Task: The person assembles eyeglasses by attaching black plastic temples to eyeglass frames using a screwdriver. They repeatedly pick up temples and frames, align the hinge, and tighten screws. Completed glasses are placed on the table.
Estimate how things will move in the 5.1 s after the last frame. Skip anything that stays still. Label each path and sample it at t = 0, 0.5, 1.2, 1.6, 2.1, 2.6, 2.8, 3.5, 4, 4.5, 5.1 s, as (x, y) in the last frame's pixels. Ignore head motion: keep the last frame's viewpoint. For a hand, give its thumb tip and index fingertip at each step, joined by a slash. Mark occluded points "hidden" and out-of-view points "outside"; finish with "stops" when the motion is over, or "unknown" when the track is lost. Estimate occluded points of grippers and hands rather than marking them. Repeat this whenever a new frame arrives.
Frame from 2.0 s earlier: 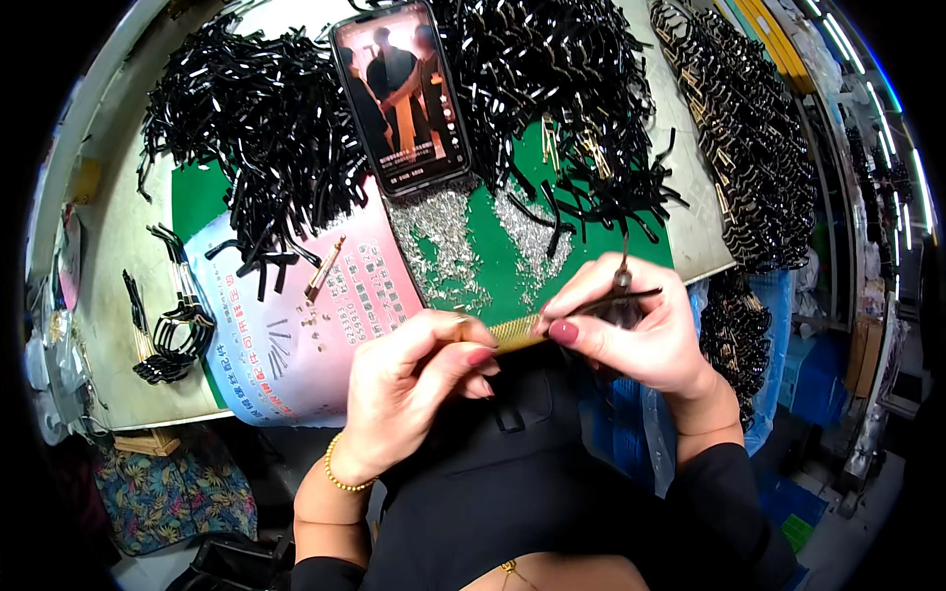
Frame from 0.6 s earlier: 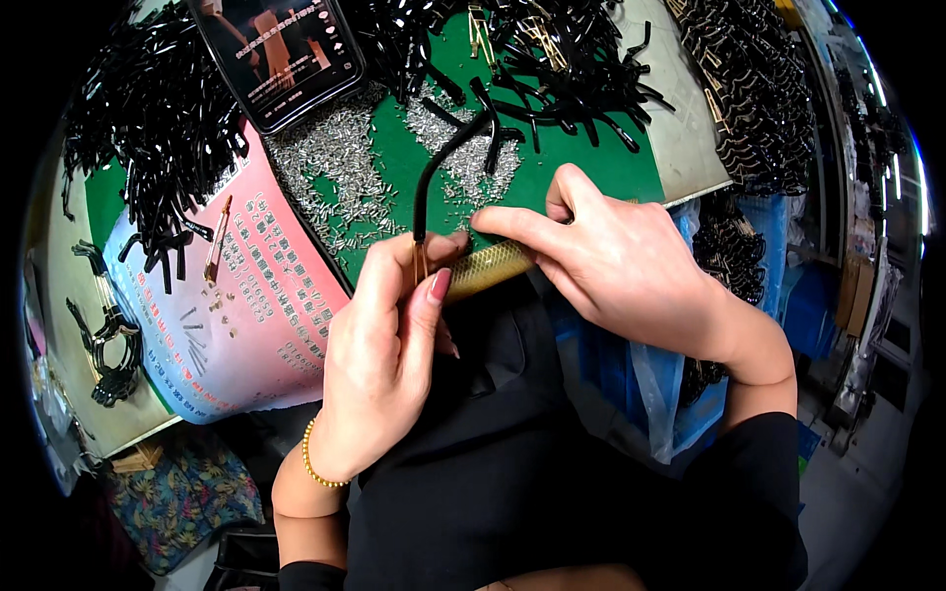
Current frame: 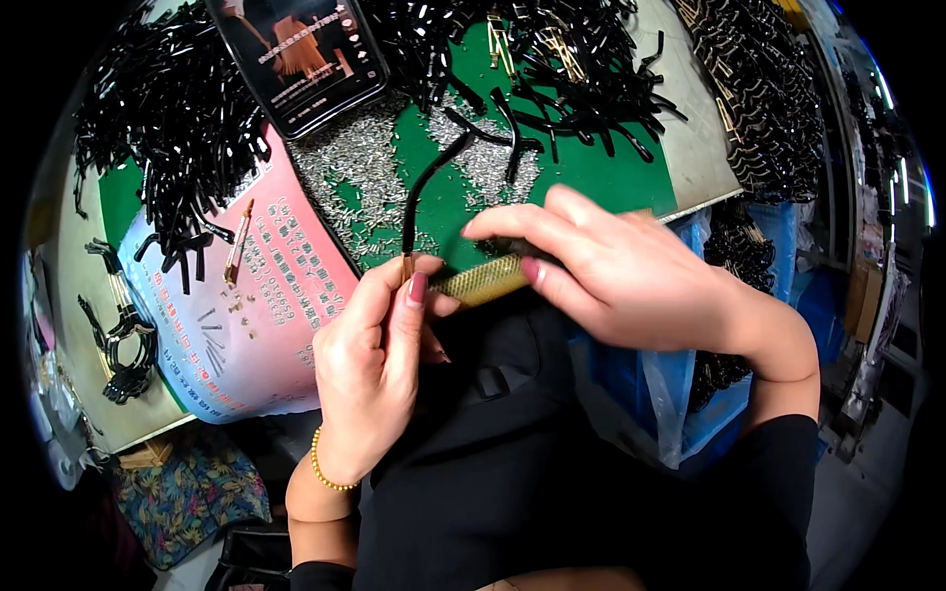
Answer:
electric screwdriver: (535, 254) (601, 348) (404, 317) (292, 295) (555, 308) (526, 363) (528, 355) (527, 322) (525, 299) (596, 337) outside
black and gold temple arm: (415, 192) (469, 207) (271, 364) (252, 450) (393, 433) (387, 439) (385, 441) (375, 449) (402, 399) (452, 398) (242, 398)
black temple tip: hidden hidden hidden hidden (480, 305) (503, 360) (507, 354) (309, 234) (388, 186) (436, 220) (160, 257)
gold metal temple piece: (239, 242) (239, 242) (219, 310) (213, 332) (423, 322) (440, 363) (448, 359) (364, 296) (390, 277) (410, 281) (247, 302)
left hand: (413, 284)/(428, 262) (434, 286)/(426, 251) (214, 329)/(206, 320) (201, 364)/(215, 336) (395, 343)/(394, 318) (402, 380)/(412, 348) (404, 376)/(415, 340) (370, 299)/(373, 290) (396, 291)/(402, 266) (405, 297)/(403, 260) (227, 288)/(233, 252)
right hand: (544, 271)/(486, 226) (515, 310)/(485, 262) (212, 255)/(194, 226) (289, 322)/(269, 286) (503, 343)/(433, 307) (519, 370)/(473, 350) (500, 392)/(490, 344) (566, 271)/(508, 243) (493, 305)/(434, 242) (482, 329)/(465, 265) outside

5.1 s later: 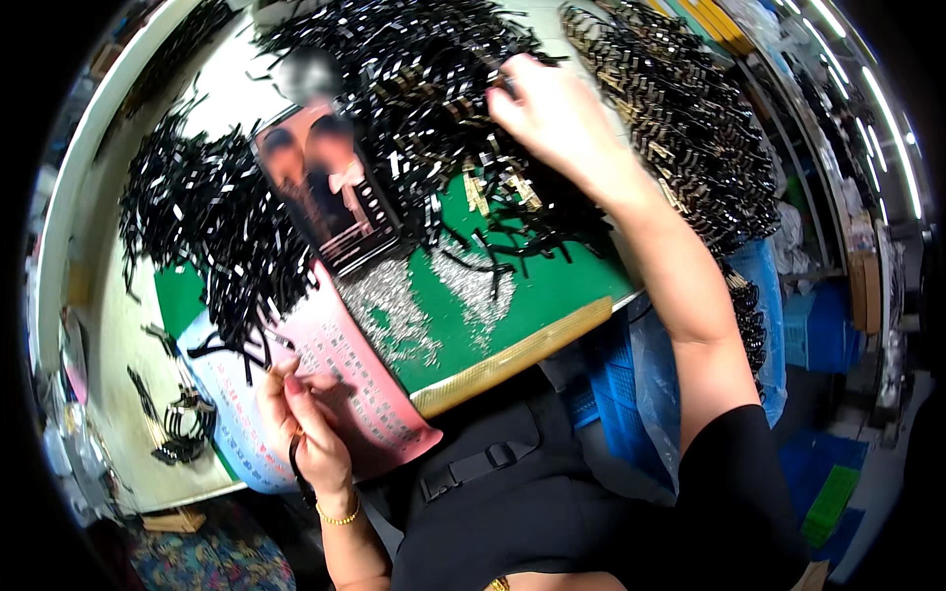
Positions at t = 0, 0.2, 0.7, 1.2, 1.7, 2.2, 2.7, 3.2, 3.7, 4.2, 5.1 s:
electric screwdriver: (506, 84) (543, 137) (489, 371) (503, 346) (500, 347) (478, 378) (453, 375) (452, 375) (442, 367) (473, 362) (512, 336)
black and gold temple arm: (297, 465) (282, 491) (348, 478) (247, 469) (223, 451) (343, 419) (344, 432) (347, 408) (350, 385) (386, 400) (348, 383)
black temple tip: (229, 352) (201, 389) (288, 332) (181, 398) (181, 368) (287, 342) (280, 362) (309, 382) (278, 341) (314, 364) (290, 339)
gold metal temple piece: (305, 392) (265, 395) (312, 369) (257, 386) (260, 369) (348, 372) (352, 376) (362, 380) (344, 364) (361, 371) (351, 363)
black eyeglass frame: hidden (520, 63) (368, 396) (363, 397) (364, 397) (399, 455) stops
left hand: (288, 382)/(290, 355) (267, 401)/(259, 365) (319, 383)/(316, 356) (260, 390)/(261, 366) (266, 370)/(264, 346) (350, 378)/(352, 368) (350, 380)/(355, 370) (350, 408)/(354, 380) (349, 383)/(350, 372) (354, 391)/(358, 375) (347, 388)/(353, 368)
right hand: (493, 95)/(513, 85) (500, 147)/(510, 130) (504, 386)/(477, 359) (517, 363)/(453, 353) (510, 364)/(447, 353) (486, 400)/(407, 390) (475, 391)/(396, 391) (472, 390)/(399, 389) (454, 387)/(387, 380) (443, 380)/(392, 381) (403, 394)/(384, 353)

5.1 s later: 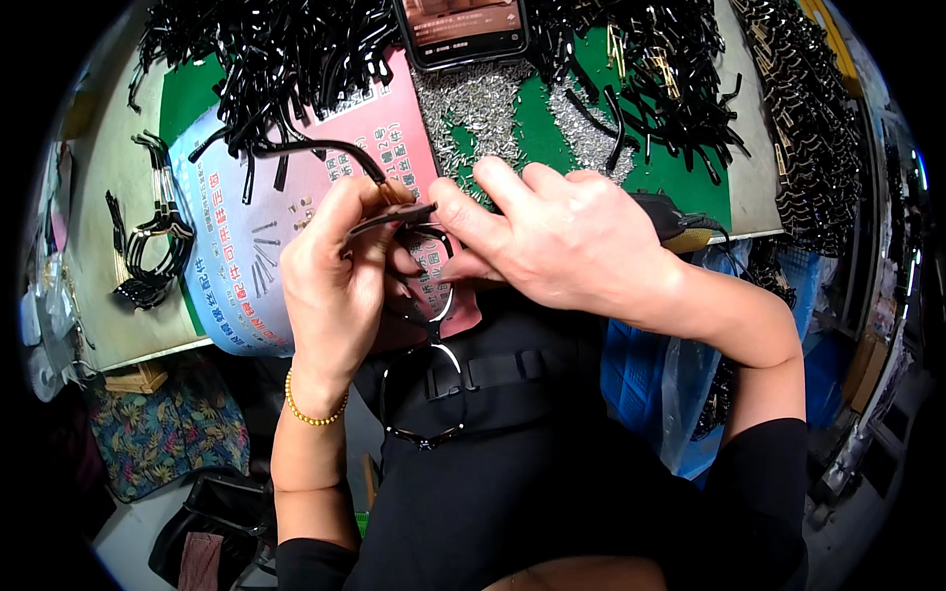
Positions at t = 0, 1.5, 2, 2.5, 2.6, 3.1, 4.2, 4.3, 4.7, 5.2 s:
electric screwdriver: (628, 217) (614, 229) (662, 254) (654, 254) (655, 253) (653, 254) (586, 283) (573, 276) (616, 281) (737, 157)
black and gold temple arm: (384, 220) hidden (314, 384) (326, 375) (310, 340) (330, 376) (161, 357) (147, 346) hidden hidden
black temple tip: (322, 146) (235, 50) (190, 85) (173, 100) (171, 104) (171, 113) hidden hidden hidden hidden
gold metal temple piece: (396, 194) (340, 76) (320, 64) (308, 68) (307, 71) (299, 73) (215, 254) hidden hidden hidden
black eyeglass frame: (426, 334) (372, 202) (374, 173) (372, 174) (372, 175) (367, 170) (223, 311) (187, 266) hidden hidden
left hand: (380, 227)/(399, 201) (345, 347)/(328, 351) (401, 316)/(374, 310) (391, 303)/(386, 293) (389, 301)/(383, 286) (394, 303)/(379, 287) (248, 285)/(217, 268) (221, 254)/(184, 240) (119, 309)/(87, 270) unknown
right hand: (458, 250)/(453, 187) (589, 256)/(520, 208) (523, 293)/(433, 270) (518, 297)/(431, 272) (519, 298)/(431, 273) (513, 293)/(430, 266) (541, 240)/(516, 237) (547, 229)/(519, 233) (576, 275)/(528, 281) (729, 44)/(709, 81)

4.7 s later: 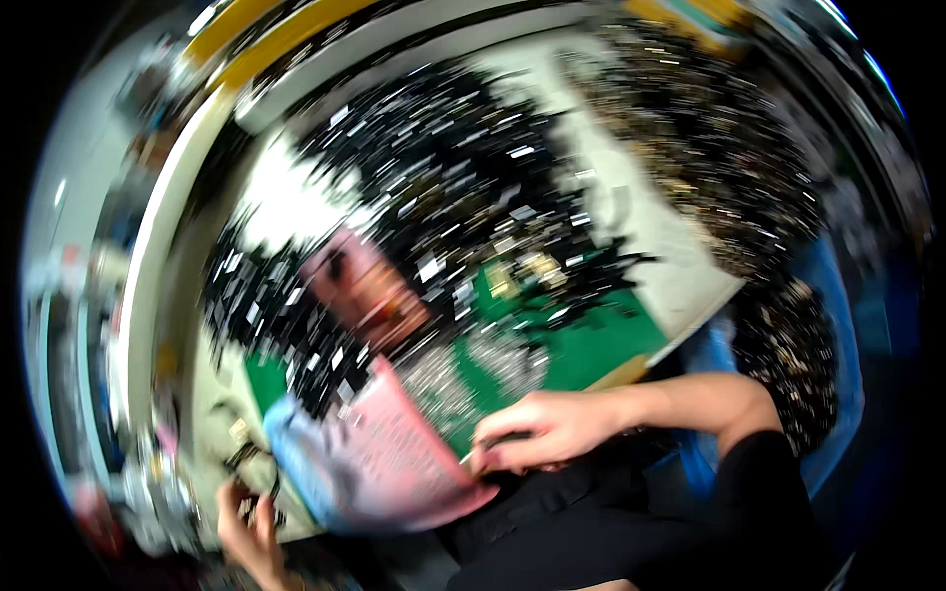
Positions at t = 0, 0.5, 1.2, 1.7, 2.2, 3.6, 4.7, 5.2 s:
electric screwdriver: (540, 451) (613, 306) (626, 239) (602, 304) (639, 325) (546, 433) hidden hidden
stack of assembled eyeglasses: (248, 461) (581, 20) hidden hidden hidden hidden hidden hidden
black and gold temple arm: hidden hidden hidden hidden hidden (531, 419) (478, 396) (464, 398)
left hand: (258, 498)/(232, 476) (608, 48)/(586, 24) (616, 89)/(582, 83) (496, 266)/(492, 261) (475, 264)/(473, 251) (494, 467)/(493, 453) (490, 451)/(484, 427) (467, 454)/(472, 435)
right hand: (497, 461)/(484, 467) (538, 244)/(538, 289) (596, 161)/(583, 177) (588, 316)/(605, 299) (597, 320)/(607, 323) (502, 430)/(510, 433) (582, 419)/(540, 404) (574, 418)/(531, 406)

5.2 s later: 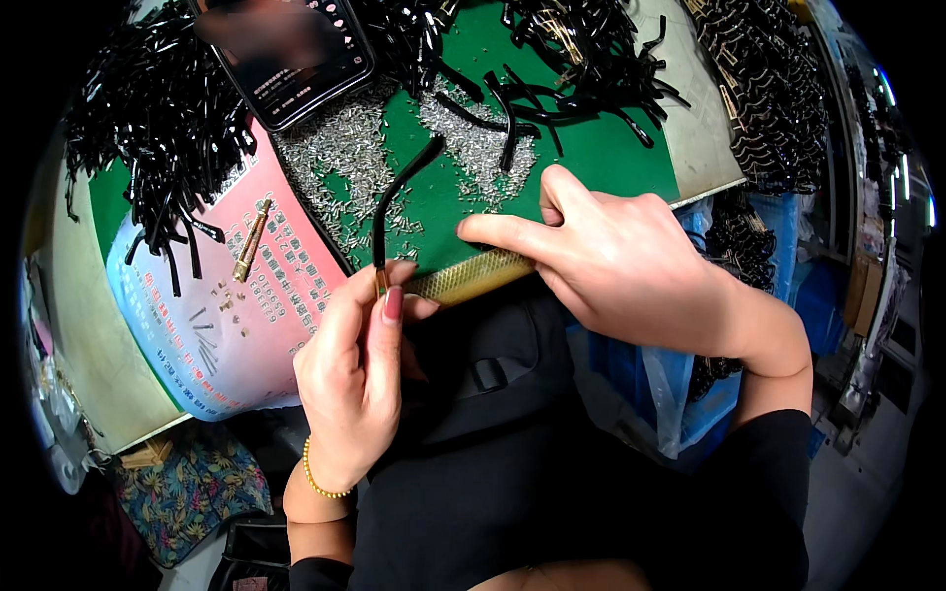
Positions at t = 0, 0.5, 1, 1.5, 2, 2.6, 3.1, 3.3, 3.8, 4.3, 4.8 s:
electric screwdriver: hidden (578, 331) (392, 239) (205, 219) (532, 328) (587, 257) (571, 274) (573, 293) (559, 295) (546, 297) (535, 299)
black and gold temple arm: (386, 202) (414, 190) (217, 301) (239, 361) (454, 460) (410, 461) (458, 456) (468, 467) (342, 410) (335, 415) (331, 365)
gold metal temple piece: (253, 241) (253, 241) (254, 246) (222, 283) (431, 331) (445, 326) (461, 326) (476, 337) (404, 288) (399, 297) (398, 276)
black temple tip: hidden hidden hidden hidden (471, 342) (589, 250) (557, 285) (564, 293) (376, 203) (367, 217) (399, 192)
left hand: (385, 297)/(394, 265) (401, 290)/(400, 252) (235, 306)/(217, 268) (227, 306)/(220, 302) (428, 342)/(412, 325) (448, 342)/(446, 317) (457, 331)/(458, 315) (468, 324)/(472, 311) (413, 299)/(418, 264) (407, 302)/(415, 270) (400, 289)/(414, 260)
right hand: (554, 257)/(496, 226) (481, 305)/(436, 252) (357, 266)/(361, 212) (265, 243)/(251, 207) (491, 368)/(471, 326) (500, 283)/(510, 274) (486, 316)/(509, 305) (490, 327)/(509, 311) (565, 256)/(523, 228) (567, 253)/(515, 230) (505, 296)/(444, 251)

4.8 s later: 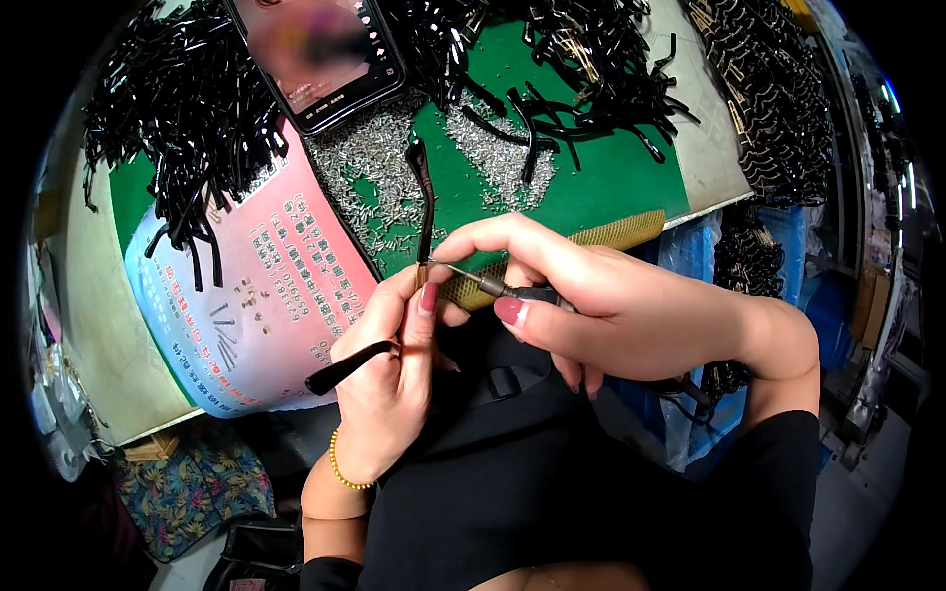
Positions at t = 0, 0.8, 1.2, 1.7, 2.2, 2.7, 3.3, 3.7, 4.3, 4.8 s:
electric screwdriver: (554, 304) (596, 23) outside (477, 350) (535, 234) (522, 240) (461, 271) (462, 271) (459, 260) (452, 268)
black and gold temple arm: (352, 363) (211, 383) (192, 371) (281, 414) (401, 382) (156, 270) (265, 258) (263, 266) (284, 270) (271, 250)
gold metal temple piece: (421, 281) (276, 278) (214, 278) (279, 300) (389, 272) (221, 249) (327, 262) (327, 265) (336, 267) (328, 260)
black temple tip: (426, 199) (145, 298) (152, 256) (224, 272) (401, 219) (139, 263) (241, 252) (239, 270) (243, 258) (246, 248)
black eyeglass frame: hidden hidden hidden (364, 368) (303, 278) (339, 319) (378, 378) (385, 372) (383, 375) (379, 377)
left hand: (424, 292)/(437, 265) (226, 301)/(238, 272) (223, 286)/(235, 249) (285, 309)/(289, 269) (388, 282)/(400, 258) (231, 264)/(231, 239) (317, 277)/(320, 257) (317, 275)/(325, 261) (323, 273)/(326, 264) (330, 272)/(328, 262)
right hand: (526, 301)/(468, 257) (572, 40)/(589, 46) outside (463, 365)/(458, 315) (541, 265)/(464, 230) (538, 267)/(437, 228) (489, 301)/(393, 281) (484, 296)/(389, 285) (475, 290)/(382, 276) (464, 286)/(372, 273)

